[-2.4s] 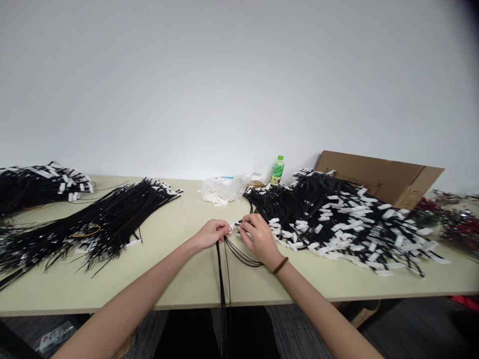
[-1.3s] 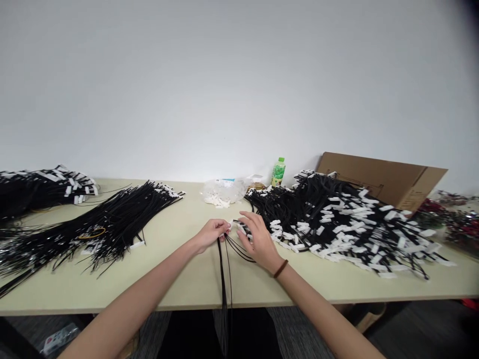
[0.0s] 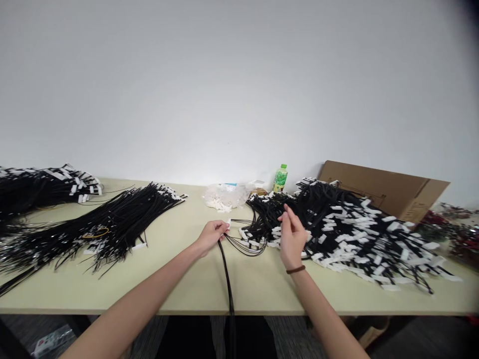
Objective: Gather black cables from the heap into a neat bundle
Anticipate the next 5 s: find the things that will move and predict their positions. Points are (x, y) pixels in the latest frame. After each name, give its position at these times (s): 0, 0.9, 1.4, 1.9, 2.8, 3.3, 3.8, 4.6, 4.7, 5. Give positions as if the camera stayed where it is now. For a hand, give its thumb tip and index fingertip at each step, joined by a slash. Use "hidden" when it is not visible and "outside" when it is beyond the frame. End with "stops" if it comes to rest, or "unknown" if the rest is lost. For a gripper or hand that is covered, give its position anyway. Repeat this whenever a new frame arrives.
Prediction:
right hand: (285, 215)/(285, 206) (252, 230)/(249, 234) (251, 232)/(245, 230) (249, 233)/(244, 234) (250, 234)/(246, 236) (249, 233)/(244, 236) (251, 232)/(246, 234) (251, 232)/(248, 238) stops

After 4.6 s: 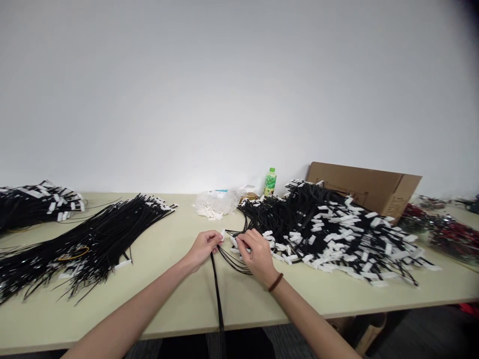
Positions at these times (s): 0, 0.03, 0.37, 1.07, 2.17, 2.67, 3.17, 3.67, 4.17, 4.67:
right hand: (240, 240)/(238, 246) (240, 240)/(238, 246) (240, 240)/(238, 247) (239, 240)/(237, 245) (239, 240)/(236, 245) (240, 239)/(237, 245) (238, 240)/(235, 243) (238, 243)/(234, 248) (238, 244)/(234, 247) (234, 230)/(231, 232)

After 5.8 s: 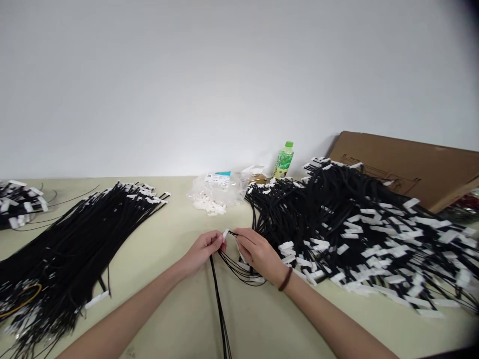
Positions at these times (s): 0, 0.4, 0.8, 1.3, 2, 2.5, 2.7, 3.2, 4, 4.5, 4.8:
bundle of black cables with white connectors: (214, 261) (213, 259) (214, 261) (214, 266) (211, 266) (213, 266) (214, 267) (213, 268) (213, 267) (215, 271) (216, 273)
left hand: (226, 236)/(225, 249) (224, 234)/(223, 248) (225, 235)/(223, 249) (226, 236)/(223, 250) (224, 236)/(221, 250) (224, 236)/(222, 249) (225, 237)/(223, 250) (225, 237)/(223, 250) (227, 239)/(223, 253) (229, 243)/(223, 256) (230, 245)/(224, 257)

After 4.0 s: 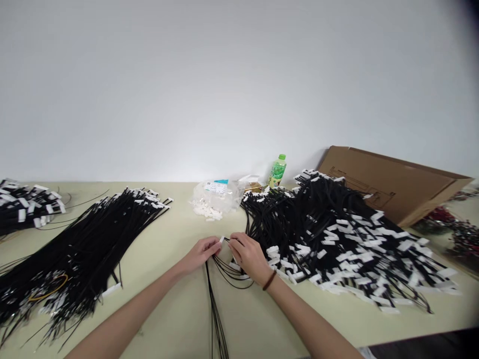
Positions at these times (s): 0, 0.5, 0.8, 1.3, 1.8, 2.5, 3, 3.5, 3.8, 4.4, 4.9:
left hand: (222, 243)/(218, 255) (224, 247)/(218, 257) (224, 248)/(219, 258) (221, 245)/(219, 253) (215, 238)/(214, 245) (216, 238)/(216, 244) (216, 238)/(216, 245) (210, 233)/(211, 241) stops
right hand: (232, 245)/(229, 248) (232, 247)/(227, 251) (232, 247)/(227, 250) (232, 248)/(228, 246) (232, 253)/(224, 249) (215, 266)/(213, 263) (214, 265)/(212, 263) (235, 245)/(228, 245) (262, 212)/(257, 216) (223, 244)/(222, 245) (223, 245)/(221, 248)

